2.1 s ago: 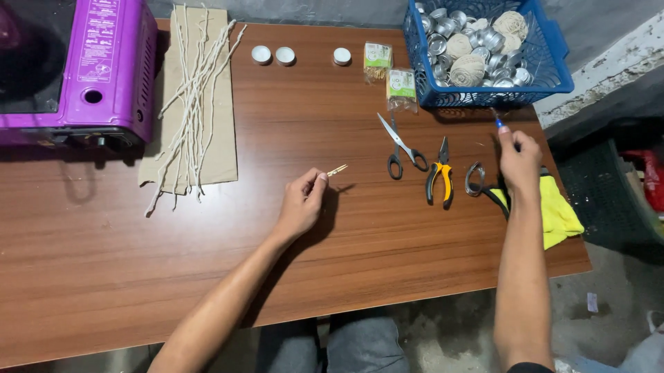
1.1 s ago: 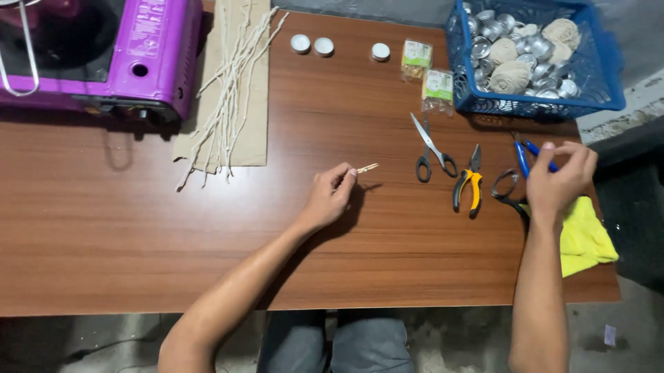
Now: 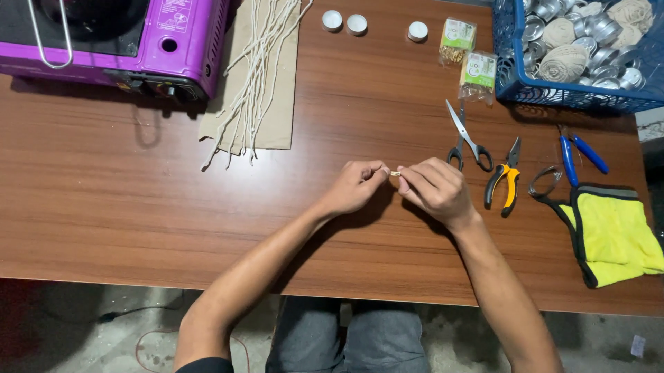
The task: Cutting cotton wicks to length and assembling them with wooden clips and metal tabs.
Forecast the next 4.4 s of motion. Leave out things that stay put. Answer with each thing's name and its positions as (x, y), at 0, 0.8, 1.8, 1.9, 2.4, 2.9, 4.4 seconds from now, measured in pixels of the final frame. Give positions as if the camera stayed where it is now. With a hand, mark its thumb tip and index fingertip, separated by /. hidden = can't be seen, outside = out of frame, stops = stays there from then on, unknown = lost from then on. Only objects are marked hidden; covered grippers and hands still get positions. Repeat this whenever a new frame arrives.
wooden toothpick wick clip: (395, 173) (395, 173) (399, 162) (401, 162) (400, 162) (399, 161) (396, 158)
yellow and black needle-nose pliers: (506, 174) (506, 174) (506, 174) (508, 172) (516, 174) (440, 195) (421, 201)
left hand: (386, 170)/(381, 186) (386, 170)/(383, 186) (383, 163)/(384, 177) stops
right hand: (397, 175)/(400, 173) (401, 174)/(401, 172) (480, 170)/(491, 178) (490, 179)/(511, 192) (506, 185)/(513, 193) (452, 204)/(436, 200) (422, 212)/(410, 226)

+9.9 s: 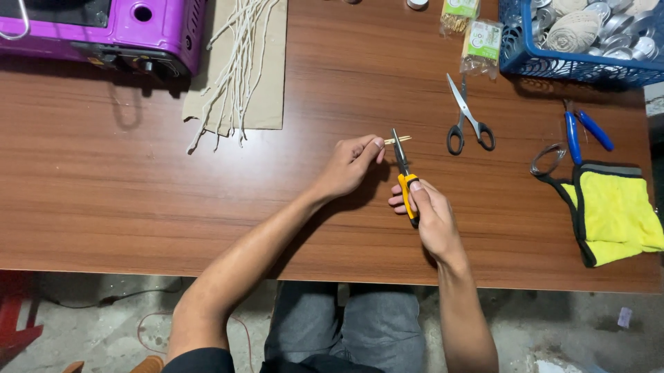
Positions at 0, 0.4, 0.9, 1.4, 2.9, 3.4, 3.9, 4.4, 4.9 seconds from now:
wooden toothpick wick clip: (396, 140) (395, 142) (389, 131) (388, 132) (392, 129) (395, 131) (396, 133) (397, 133) (386, 122)
yellow and black needle-nose pliers: (407, 177) (406, 177) (430, 152) (438, 129) (433, 163) (433, 163) (433, 164) (433, 163) (445, 152)
left hand: (380, 142)/(381, 163) (380, 142)/(382, 163) (374, 135)/(380, 155) (373, 143)/(366, 136) (369, 135)/(370, 135) (372, 138)/(372, 138) (372, 139)/(373, 139) (373, 139)/(375, 138) (368, 133)/(364, 133)
right hand: (418, 183)/(415, 216) (414, 180)/(403, 209) (443, 157)/(440, 189) (451, 130)/(454, 164) (443, 159)/(461, 189) (441, 160)/(460, 190) (441, 161)/(461, 190) (439, 157)/(445, 189) (457, 150)/(466, 180)

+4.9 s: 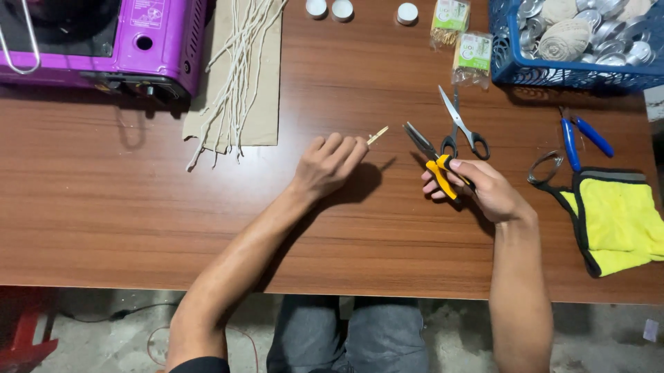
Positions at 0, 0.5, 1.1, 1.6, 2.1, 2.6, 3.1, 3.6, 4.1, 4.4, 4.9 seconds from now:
yellow and black needle-nose pliers: (438, 163) (500, 123) (502, 128) (506, 128) (501, 132) (501, 132) (501, 132) (501, 132) (501, 132) (501, 132) (521, 142)
black-handled scissors: (459, 123) (459, 123) (459, 123) (459, 123) (459, 123) (459, 123) (459, 123) (455, 119) (452, 115) (449, 112) (473, 125)
empty aluminium tealight cup: hidden hidden hidden hidden hidden hidden (569, 16) (419, 91) (429, 86) stops
left hand: (359, 147)/(356, 147) (354, 139)/(356, 161) (353, 141)/(351, 163) (350, 137)/(351, 160) (351, 138)/(352, 160) (352, 138)/(353, 161) (351, 136)/(348, 160) stops
right hand: (448, 161)/(458, 191) (495, 132)/(498, 146) (494, 137)/(509, 137) (501, 131)/(517, 127) (536, 41)/(533, 51) (526, 37)/(542, 52) (557, 39)/(558, 21) (423, 104)/(422, 98) (429, 101)/(429, 95) (443, 107)/(457, 98) (472, 125)/(481, 122)

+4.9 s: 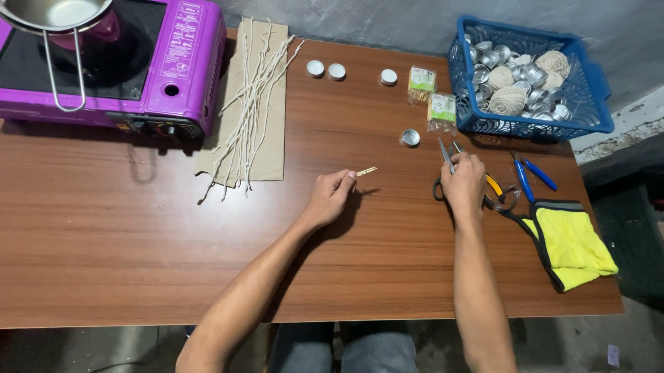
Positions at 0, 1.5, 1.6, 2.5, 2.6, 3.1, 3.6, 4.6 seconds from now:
wooden toothpick wick clip: (365, 172) (363, 170) (364, 170) (363, 171) (363, 170) (363, 169) (366, 174) (395, 137)
yellow and black needle-nose pliers: (489, 179) (477, 172) stops
empty aluminium tealight cup: (411, 137) (412, 153) (407, 150) (393, 141) stops
right hand: (448, 166)/(454, 163) (406, 160)/(419, 141) (401, 158)/(415, 138) (388, 151)/(403, 129) (388, 150)/(404, 129) (395, 150)/(408, 130) (373, 174)/(370, 168) (408, 146)/(410, 138)

